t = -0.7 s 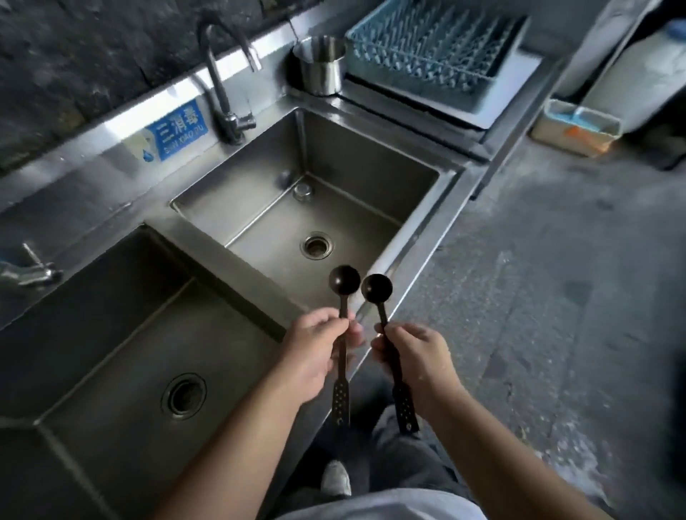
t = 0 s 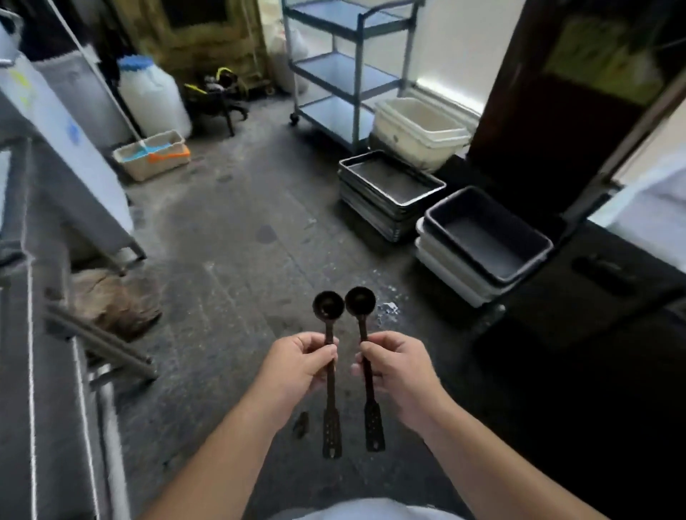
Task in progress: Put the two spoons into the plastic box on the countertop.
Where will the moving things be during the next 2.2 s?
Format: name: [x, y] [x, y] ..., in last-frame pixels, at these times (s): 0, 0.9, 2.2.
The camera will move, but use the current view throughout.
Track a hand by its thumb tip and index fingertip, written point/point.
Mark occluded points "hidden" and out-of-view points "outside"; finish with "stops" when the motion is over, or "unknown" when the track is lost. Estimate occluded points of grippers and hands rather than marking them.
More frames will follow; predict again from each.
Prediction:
dark brown long-handled spoon: [330, 372] [682, 286] [679, 214]
dark brown long-handled spoon: [367, 368] outside outside
left hand: [335, 351]/[342, 348] outside [681, 212]/outside
right hand: [362, 347]/[355, 347] outside outside

